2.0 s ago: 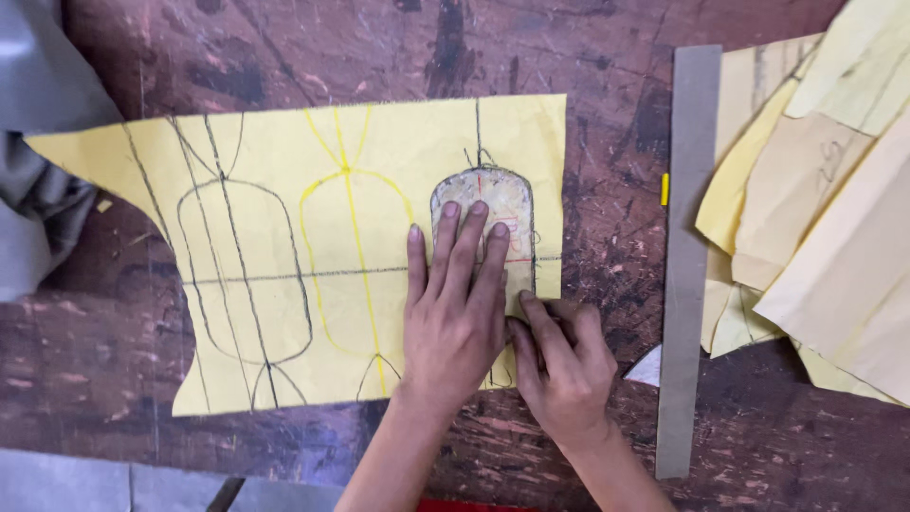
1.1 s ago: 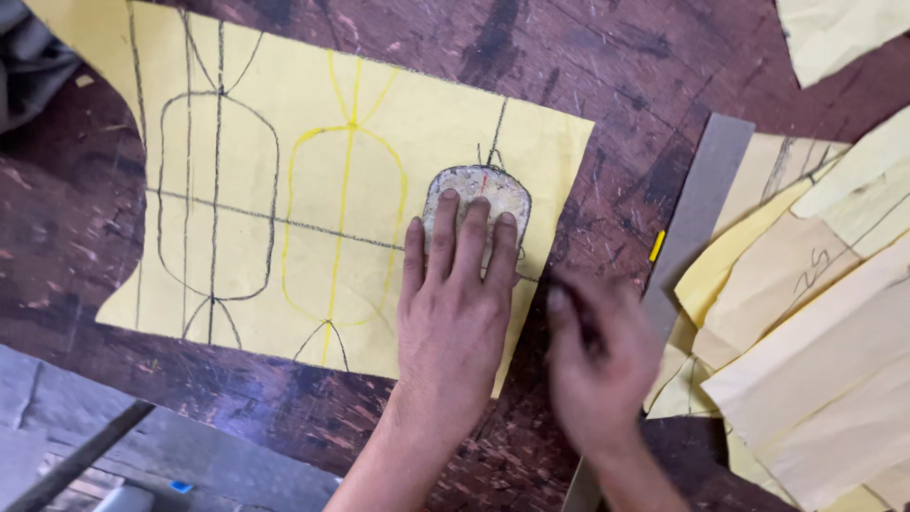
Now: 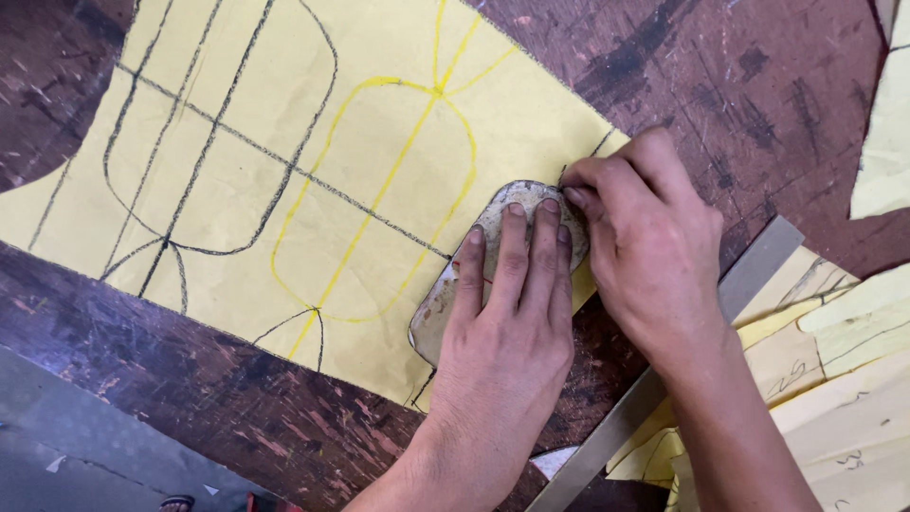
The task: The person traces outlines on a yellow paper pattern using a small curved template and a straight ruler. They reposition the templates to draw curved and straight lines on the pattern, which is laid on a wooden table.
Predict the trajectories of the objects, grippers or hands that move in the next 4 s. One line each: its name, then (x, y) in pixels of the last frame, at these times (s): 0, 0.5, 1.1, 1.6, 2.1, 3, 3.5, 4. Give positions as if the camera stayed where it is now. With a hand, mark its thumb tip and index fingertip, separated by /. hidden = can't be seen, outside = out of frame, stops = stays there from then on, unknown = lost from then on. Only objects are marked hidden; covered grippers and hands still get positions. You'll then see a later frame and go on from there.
small black crayon: (562, 188) (525, 174) (518, 160) (507, 177) (517, 145) hidden hidden (475, 191)
left hand: (547, 321)/(544, 235) (550, 319)/(536, 240) (548, 323)/(537, 235) (553, 327)/(543, 244) (549, 324)/(541, 236) (515, 366)/(517, 287) (521, 377)/(520, 300) (517, 376)/(515, 309)
right hand: (581, 187)/(579, 172) (545, 167)/(538, 154) (534, 159)/(525, 145) (522, 166)/(512, 154) (538, 144)/(525, 135) (566, 206)/(549, 181) (533, 204)/(519, 179) (491, 196)/(484, 190)

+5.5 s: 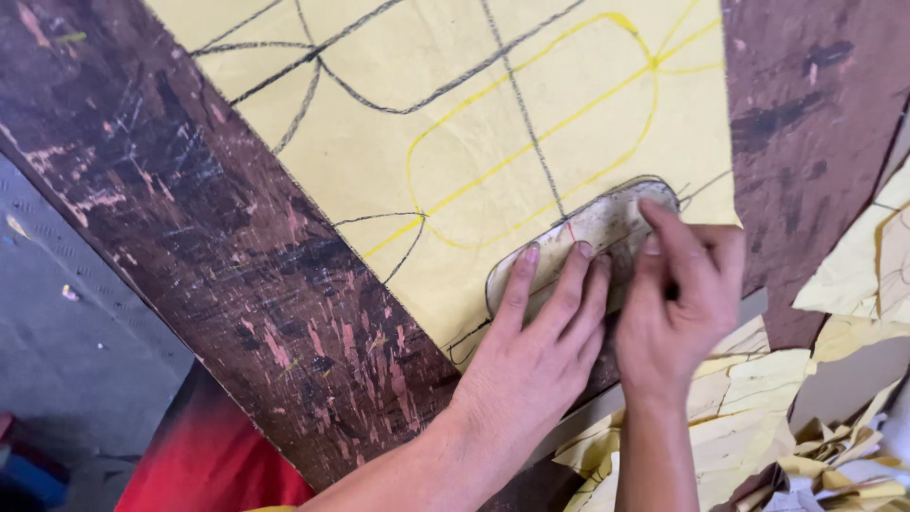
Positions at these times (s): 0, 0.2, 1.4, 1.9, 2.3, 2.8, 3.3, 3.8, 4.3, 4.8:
oval template with red cross lines: (583, 257) (571, 256) (555, 219) (546, 216) (551, 217) (535, 214) stops
small black crayon: hidden hidden hidden hidden hidden hidden (588, 290) (511, 300) (533, 294) (570, 161)
left hand: (555, 373)/(581, 298) (562, 366)/(578, 291) (620, 165)/(626, 177) (595, 157)/(596, 174) (582, 165)/(580, 170) (551, 167)/(551, 190) (541, 168)/(545, 197) (572, 152)/(560, 203) (563, 160)/(560, 195) (545, 172)/(557, 187)
right hand: (651, 238)/(652, 211) (627, 243)/(617, 197) (596, 218)/(613, 170) (528, 242)/(565, 183) (541, 237)/(576, 192) (557, 196)/(572, 197) (582, 298)/(587, 295) (508, 329)/(522, 310) (524, 310)/(539, 304) (559, 185)/(586, 171)

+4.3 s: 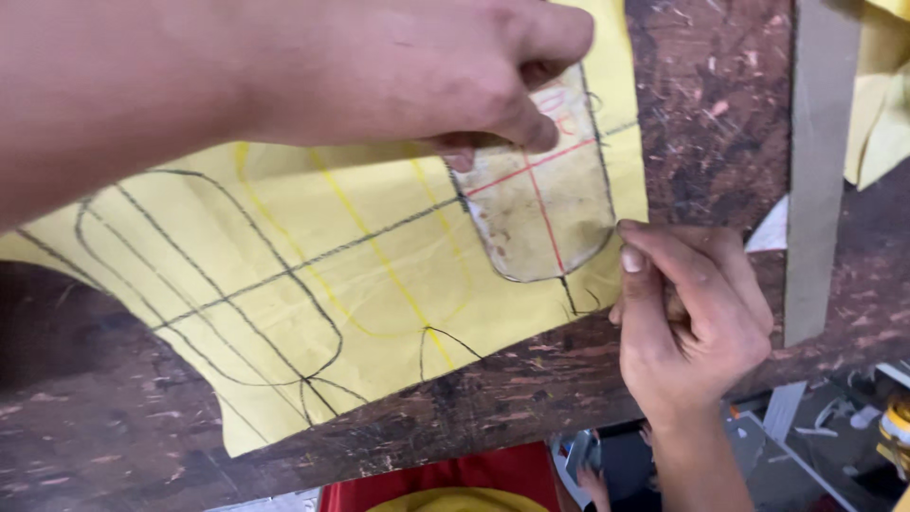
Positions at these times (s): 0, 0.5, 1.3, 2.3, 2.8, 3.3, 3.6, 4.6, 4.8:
small black crayon: (620, 226) (443, 206) (464, 220) hidden hidden (490, 274) (516, 272) (553, 268) (560, 267)
left hand: (464, 131)/(516, 120) (474, 158)/(502, 127) (477, 168)/(503, 123) unknown
right hand: (630, 250)/(635, 231) (471, 214)/(454, 203) (486, 234)/(467, 221) (471, 233)/(462, 235) (486, 263)/(476, 257) (509, 283)/(497, 274) (533, 280)/(532, 276) (582, 272)/(601, 268) (561, 275)/(580, 267)

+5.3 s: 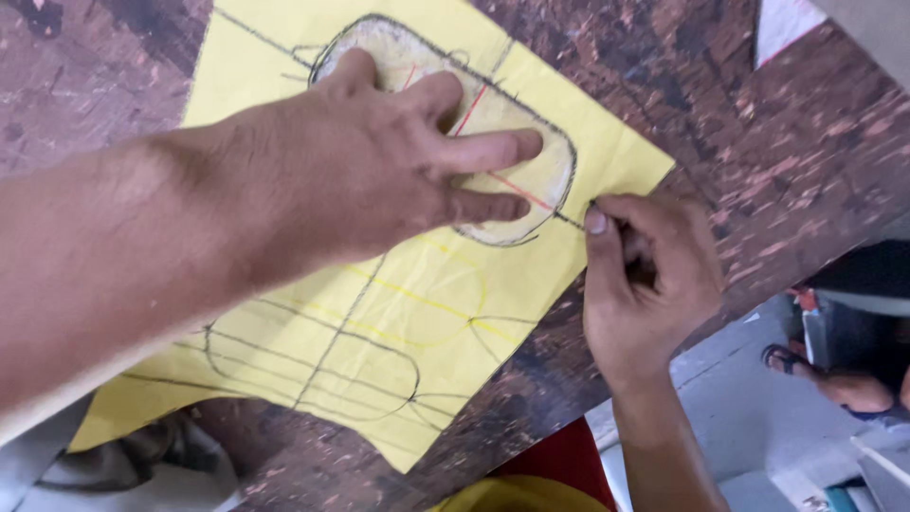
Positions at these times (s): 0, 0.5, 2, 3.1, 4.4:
small black crayon: (591, 205) (606, 333) (560, 254) (512, 273) (513, 270)
left hand: (364, 199)/(508, 213) (472, 325)/(551, 341) (370, 291)/(544, 220) (328, 296)/(537, 210) (333, 274)/(528, 217)
right hand: (599, 211)/(607, 203) (612, 343)/(621, 331) (568, 258)/(569, 259) (512, 281)/(518, 274) (519, 278)/(522, 271)

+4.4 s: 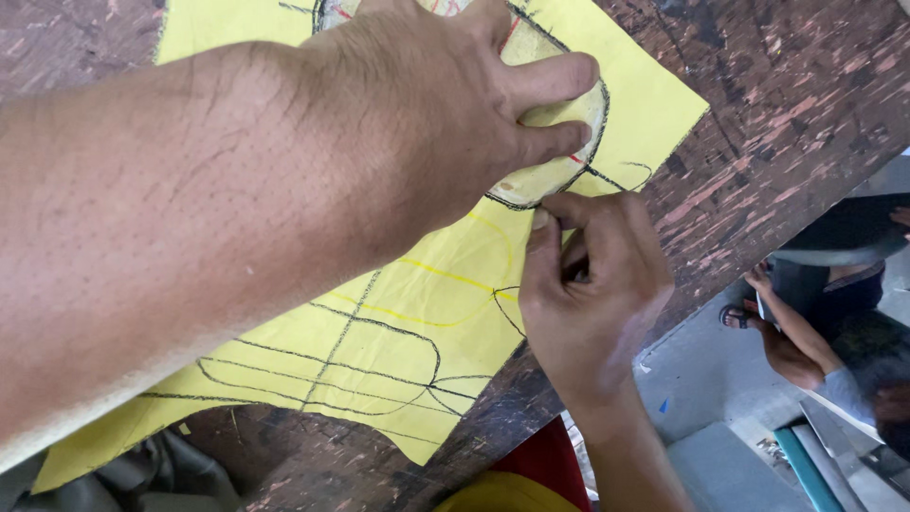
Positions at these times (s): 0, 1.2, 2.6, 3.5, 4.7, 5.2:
small white triangular template: outside outside outside outside (611, 199) (608, 194)
small black crayon: (539, 206) hidden hidden hidden (639, 195) (634, 188)
left hand: (320, 239)/(550, 139) (378, 200)/(547, 168) (406, 217)/(300, 190) (431, 215)/(338, 183) (597, 271)/(597, 229) (604, 265)/(598, 215)
right hand: (545, 215)/(553, 204) (642, 199)/(657, 169) outside outside (643, 202)/(650, 188) (638, 195)/(646, 183)

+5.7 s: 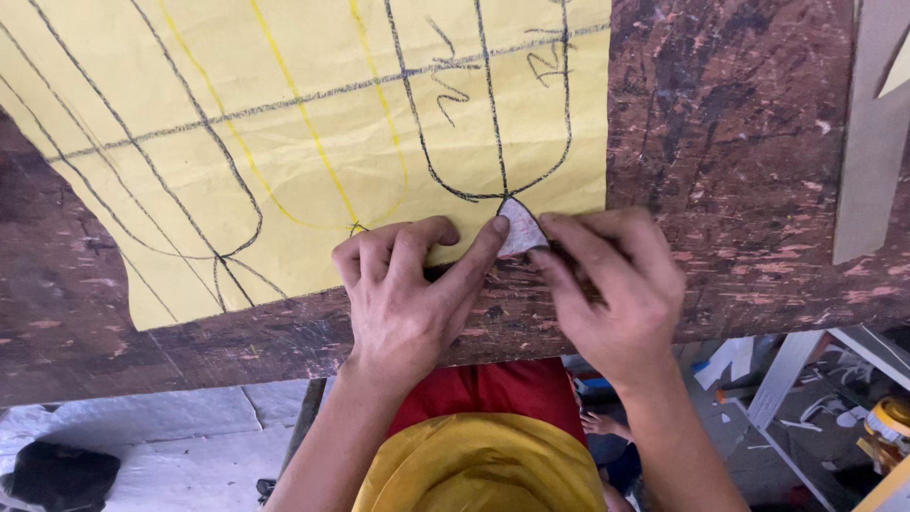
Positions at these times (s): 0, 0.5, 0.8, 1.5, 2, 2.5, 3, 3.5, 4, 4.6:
small white triangular template: (518, 228) (515, 226) (514, 226) (508, 214) (497, 218) (475, 216) (461, 218) (454, 201) (453, 212) (448, 207)
small black crayon: hidden hidden hidden hidden (567, 181) (457, 193) (471, 154) (463, 153) (456, 153) (430, 176)
left hand: (474, 269)/(504, 223) (471, 270)/(500, 224) (473, 270)/(499, 220) (489, 271)/(495, 224) (490, 268)/(486, 227) (484, 277)/(469, 243) (459, 284)/(454, 245) (460, 279)/(446, 242) (452, 268)/(441, 232) (460, 276)/(438, 236)
right hand: (534, 246)/(548, 219) (537, 253)/(543, 226) (537, 251)/(543, 224) (579, 212)/(580, 193) (580, 182)/(578, 161) (493, 172)/(464, 183) (522, 142)/(486, 150) (506, 215)/(474, 210) (510, 144)/(467, 150) (480, 163)/(443, 174)

